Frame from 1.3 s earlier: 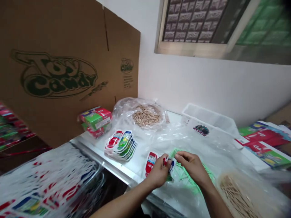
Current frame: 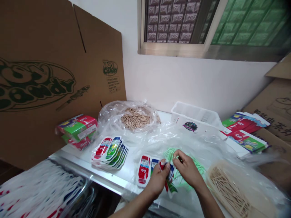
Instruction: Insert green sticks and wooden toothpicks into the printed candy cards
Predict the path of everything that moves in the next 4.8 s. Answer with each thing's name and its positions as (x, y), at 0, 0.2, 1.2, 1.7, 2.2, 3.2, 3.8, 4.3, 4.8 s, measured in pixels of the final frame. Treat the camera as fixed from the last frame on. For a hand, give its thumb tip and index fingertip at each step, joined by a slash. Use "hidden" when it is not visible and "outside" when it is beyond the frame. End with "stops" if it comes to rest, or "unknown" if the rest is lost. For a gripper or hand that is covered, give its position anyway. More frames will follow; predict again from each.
red and green printed candy card: (168, 177) (168, 177) (168, 177) (168, 177) (165, 173) (182, 174) (188, 163) (210, 148) (240, 160)
small bunch of green sticks: (170, 157) (170, 158) (169, 158) (169, 160) (167, 164) hidden hidden hidden hidden
left hand: (172, 163)/(171, 169) (171, 164)/(171, 168) (171, 165)/(171, 170) (172, 166)/(173, 170) (170, 169)/(169, 175) (182, 171)/(176, 180) (188, 158)/(187, 166) (210, 146)/(212, 151) (234, 159)/(239, 159)
right hand: (174, 160)/(175, 162) (174, 160)/(174, 158) (174, 158)/(172, 158) (175, 160)/(172, 151) (173, 167)/(168, 158) (229, 193)/(228, 189) (238, 187)/(235, 187) (246, 185)/(240, 185) unknown

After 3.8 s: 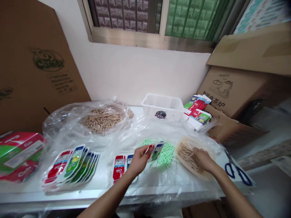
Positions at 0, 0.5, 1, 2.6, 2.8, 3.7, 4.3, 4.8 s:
red and green printed candy card: (154, 151) (172, 132) (193, 135) (151, 162) (147, 178) (146, 183) (145, 185) (145, 187)
small bunch of wooden toothpicks: hidden (194, 147) hidden (152, 161) (143, 155) (139, 154) (139, 154) (138, 158)
left hand: (153, 147)/(154, 155) (171, 130)/(174, 134) (189, 136)/(193, 134) (151, 166)/(153, 166) (145, 159)/(150, 160) (142, 160)/(148, 156) (141, 163)/(148, 163) (142, 164)/(148, 167)

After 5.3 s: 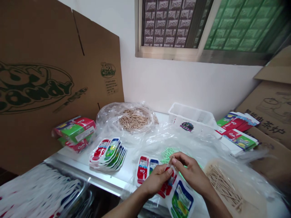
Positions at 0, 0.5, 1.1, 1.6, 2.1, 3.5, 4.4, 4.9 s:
red and green printed candy card: (176, 194) (177, 190) (163, 167) (124, 158) (111, 154) (107, 149) stops
red and green printed candy card: (148, 170) (148, 170) (148, 170) (148, 170) hidden (152, 177) (153, 197) (153, 200)
left hand: (173, 170)/(177, 178) (171, 169)/(173, 176) (157, 163)/(161, 163) (119, 158)/(117, 142) (113, 158)/(113, 156) (144, 170)/(144, 174) (158, 185)/(157, 183) (158, 186)/(161, 185)
right hand: (174, 161)/(170, 161) (174, 161)/(172, 161) (182, 157)/(182, 151) (131, 155)/(137, 159) (114, 149)/(119, 152) (161, 172)/(161, 167) (214, 179)/(214, 179) (172, 165)/(176, 161)

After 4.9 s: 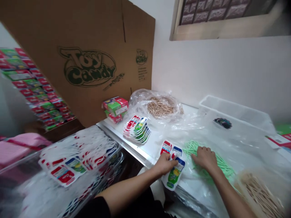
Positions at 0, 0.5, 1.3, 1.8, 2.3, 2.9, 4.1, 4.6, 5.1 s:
red and green printed candy card: (173, 171) (176, 158) (200, 130) (207, 136) (202, 151) (199, 150) (195, 151) (197, 151) (198, 156)
small bunch of green sticks: hidden hidden (212, 151) (221, 150) (219, 153) (212, 154) (207, 153) (212, 154) (209, 156)
left hand: (179, 163)/(182, 164) (180, 153)/(180, 156) (204, 130)/(204, 135) (208, 134)/(208, 141) (211, 144)/(206, 147) (202, 152)/(201, 153) (197, 150)/(199, 152) (201, 152)/(201, 153) (195, 154)/(205, 152)
right hand: (195, 154)/(200, 152) (207, 155)/(209, 160) (214, 154)/(210, 154) (229, 146)/(220, 145) (218, 153)/(214, 154) (214, 159)/(213, 162) (211, 157)/(206, 159) (215, 158)/(215, 164) (213, 163)/(212, 167)

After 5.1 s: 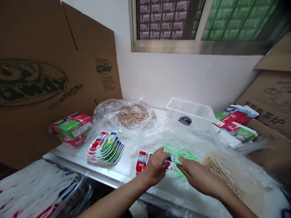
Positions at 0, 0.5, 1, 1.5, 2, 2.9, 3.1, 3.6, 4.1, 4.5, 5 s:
red and green printed candy card: (167, 163) (176, 165) (164, 171) (164, 174) (165, 177) (166, 178) (166, 179) (164, 174) (171, 171) (175, 168) (174, 165)
small bunch of green sticks: (176, 160) (177, 160) (168, 154) (168, 155) (169, 156) (170, 157) (170, 159) (169, 159) hidden hidden hidden
left hand: (165, 162)/(172, 157) (171, 169)/(175, 168) (171, 160)/(170, 163) (171, 161)/(169, 165) (170, 161)/(171, 164) (172, 164)/(174, 165) (171, 163)/(174, 165) (172, 165)/(172, 164) (177, 166)/(176, 163) (179, 162)/(176, 165) (178, 159)/(175, 163)
right hand: (180, 166)/(180, 170) (182, 166)/(169, 148) (172, 156)/(171, 160) (171, 156)/(170, 157) (172, 157)/(170, 157) (172, 159)/(172, 160) (173, 158)/(172, 156) (173, 160)/(171, 160) (203, 164)/(199, 163) (211, 165)/(216, 159) (210, 158)/(209, 160)

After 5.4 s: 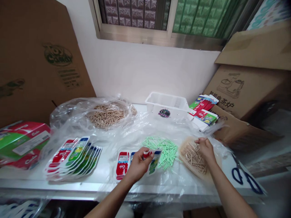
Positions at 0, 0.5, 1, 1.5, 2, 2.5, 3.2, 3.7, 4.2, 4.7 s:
red and green printed candy card: (152, 160) (151, 162) (152, 160) (159, 154) (166, 144) (156, 149) (150, 158) (151, 163) (152, 179) (152, 187)
small bunch of wooden toothpicks: hidden hidden hidden (200, 152) (175, 154) (167, 155) (156, 157) (157, 159) (154, 154) (151, 153)
left hand: (155, 154)/(153, 157) (154, 154)/(153, 158) (155, 151)/(154, 154) (162, 145)/(161, 148) (165, 141)/(165, 146) (158, 147)/(157, 151) (153, 160)/(150, 163) (147, 167)/(152, 162) (153, 163)/(154, 166) (154, 163)/(156, 165)
right hand: (201, 138)/(198, 140) (188, 153)/(194, 155) (195, 150)/(195, 152) (204, 145)/(205, 147) (175, 149)/(171, 151) (162, 164)/(158, 165) (160, 160)/(163, 165) (163, 162)/(160, 161) (157, 159)/(150, 150) (154, 157)/(152, 159)

